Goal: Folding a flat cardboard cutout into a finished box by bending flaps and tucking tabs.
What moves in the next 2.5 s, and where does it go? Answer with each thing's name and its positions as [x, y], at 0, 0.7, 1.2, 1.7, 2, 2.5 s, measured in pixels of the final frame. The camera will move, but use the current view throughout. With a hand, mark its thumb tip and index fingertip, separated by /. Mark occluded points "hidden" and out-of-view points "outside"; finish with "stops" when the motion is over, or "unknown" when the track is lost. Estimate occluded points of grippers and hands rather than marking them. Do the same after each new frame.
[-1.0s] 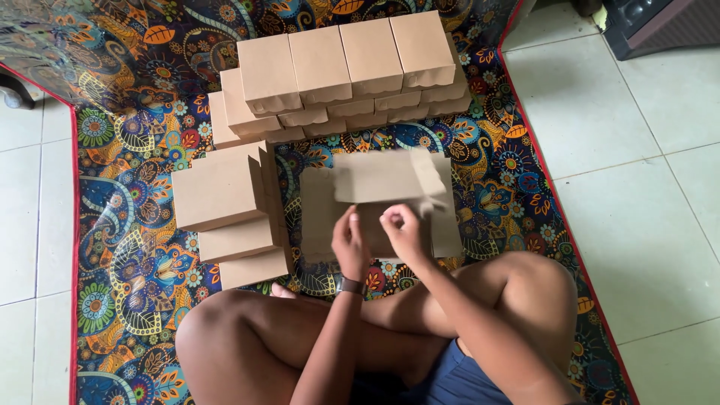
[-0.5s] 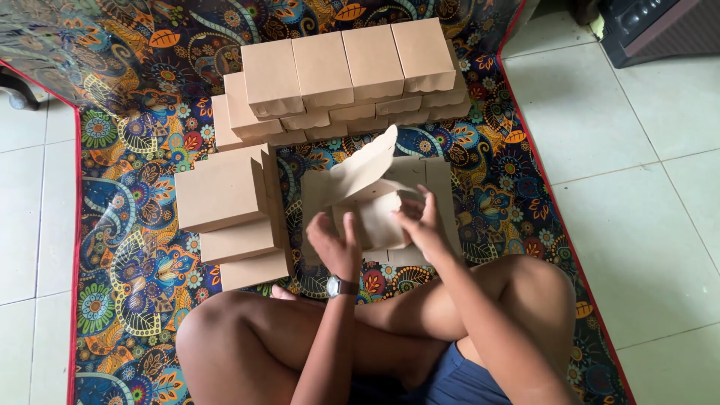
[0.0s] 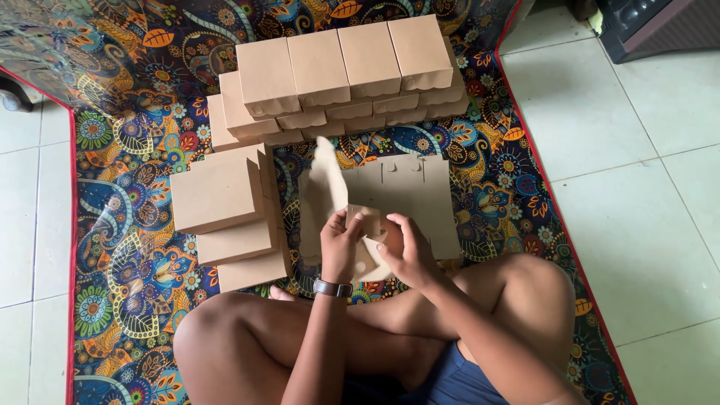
partly folded cardboard box: [354, 219] [356, 216] [357, 217] [365, 211] [375, 204] [373, 219]
left hand: [359, 215]/[357, 209] [380, 226]/[382, 217] [381, 226]/[382, 218] [385, 230]/[386, 216] [369, 224]/[367, 208] [330, 211]/[325, 202]
right hand: [381, 247]/[388, 215] [395, 221]/[394, 224] [390, 226]/[391, 228] [378, 222]/[394, 212] [395, 214]/[403, 206] [401, 217]/[427, 202]

